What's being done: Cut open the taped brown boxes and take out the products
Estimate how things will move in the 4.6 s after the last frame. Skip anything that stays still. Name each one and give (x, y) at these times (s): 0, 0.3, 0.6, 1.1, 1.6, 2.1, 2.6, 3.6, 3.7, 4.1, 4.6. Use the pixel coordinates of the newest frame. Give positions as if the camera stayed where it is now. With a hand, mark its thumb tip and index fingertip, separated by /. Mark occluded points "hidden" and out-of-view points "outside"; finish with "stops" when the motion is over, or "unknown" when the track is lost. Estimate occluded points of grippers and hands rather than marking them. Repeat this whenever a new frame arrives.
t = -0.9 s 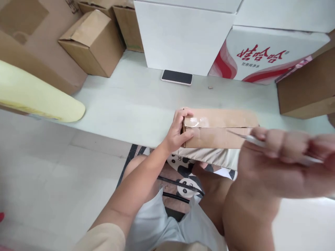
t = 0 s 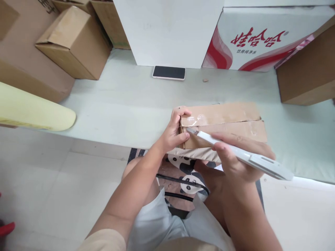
white utility knife: (241, 154) (248, 154) (255, 153) (244, 152) (264, 151) (244, 152) (243, 150) (245, 149) (247, 149) (263, 149) (290, 150)

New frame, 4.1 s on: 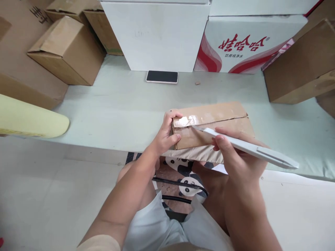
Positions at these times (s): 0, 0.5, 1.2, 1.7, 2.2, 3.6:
brown cardboard box with glossy tape: (212, 124) (212, 125) (215, 127) (215, 129) (210, 129) (209, 139)
white utility knife: (247, 147) (272, 147) (302, 151) (311, 151) (262, 140) (243, 125)
left hand: (181, 140)/(181, 117) (181, 138)/(180, 116) (182, 139)/(181, 118) (181, 139)/(179, 118) (185, 156)/(179, 119) (159, 121)/(175, 130)
right hand: (215, 136)/(214, 131) (236, 131)/(231, 130) (266, 131)/(262, 129) (303, 130)/(296, 129) (252, 126)/(244, 125) (256, 148)/(221, 145)

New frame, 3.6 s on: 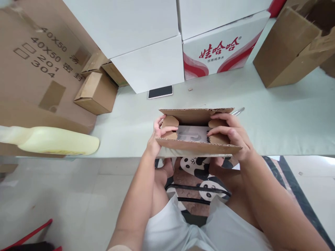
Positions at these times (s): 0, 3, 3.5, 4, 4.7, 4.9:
brown cardboard box with glossy tape: (196, 132) (194, 135) (204, 127) (234, 89) stops
white and teal product box: (192, 134) hidden (192, 85) (154, 148) (207, 214) (192, 164)
right hand: (228, 131)/(208, 136) (204, 160)/(225, 125) (201, 150)/(229, 120) (218, 117)/(258, 95) (218, 193)/(195, 196) (205, 171)/(187, 161)

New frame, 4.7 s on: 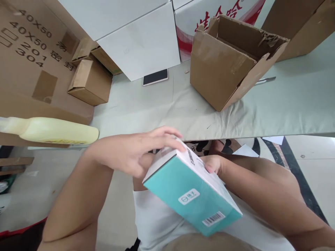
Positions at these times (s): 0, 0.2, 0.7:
white and teal product box: (191, 188) (183, 146) (148, 58)
left hand: (153, 169)/(182, 149) (160, 136)/(159, 112) (148, 76)/(147, 68)
right hand: (207, 172)/(187, 177) (195, 152)/(181, 145) unknown

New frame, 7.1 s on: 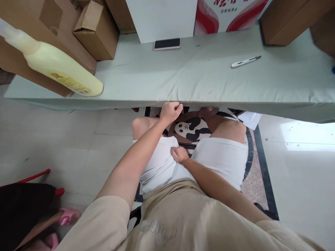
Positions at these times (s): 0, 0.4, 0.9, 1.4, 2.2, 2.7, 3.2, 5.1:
white utility knife: (245, 62) (245, 62) (245, 62) (245, 62) (245, 62) (245, 62) (234, 59) (247, 51)
brown taped cardboard box: (97, 31) (97, 31) (97, 31) (97, 31) (105, 46) (178, 70) (191, 70) (199, 71)
left hand: (182, 105)/(173, 111) (200, 89)/(190, 98) (163, 58)/(159, 69) (121, 72)/(123, 81) (108, 76)/(111, 82) (150, 57)/(151, 51) (170, 60)/(168, 53) (179, 59)/(175, 56)
right hand: (166, 154)/(169, 151) (184, 141)/(185, 148) (177, 102)/(176, 106) (99, 53)/(90, 42) (117, 57)/(107, 40) (202, 69)/(202, 62) (223, 70)/(225, 69) (273, 5)/(253, 59)

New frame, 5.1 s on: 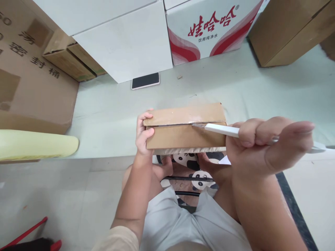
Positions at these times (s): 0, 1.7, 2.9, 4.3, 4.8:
white utility knife: (251, 135) (237, 104) (225, 110) stops
brown taped cardboard box: (186, 128) (185, 131) (165, 146) (173, 150) (194, 140)
white patterned product box: hidden hidden (170, 131) (171, 135) (186, 123)
left hand: (153, 129)/(150, 119) (155, 132)/(152, 118) (112, 130)/(143, 132) (168, 118)/(151, 124) (175, 104)/(158, 106)
right hand: (310, 121)/(264, 148) (216, 114)/(217, 120) (217, 154)/(196, 146) (175, 172)/(200, 138) (185, 165)/(226, 136)

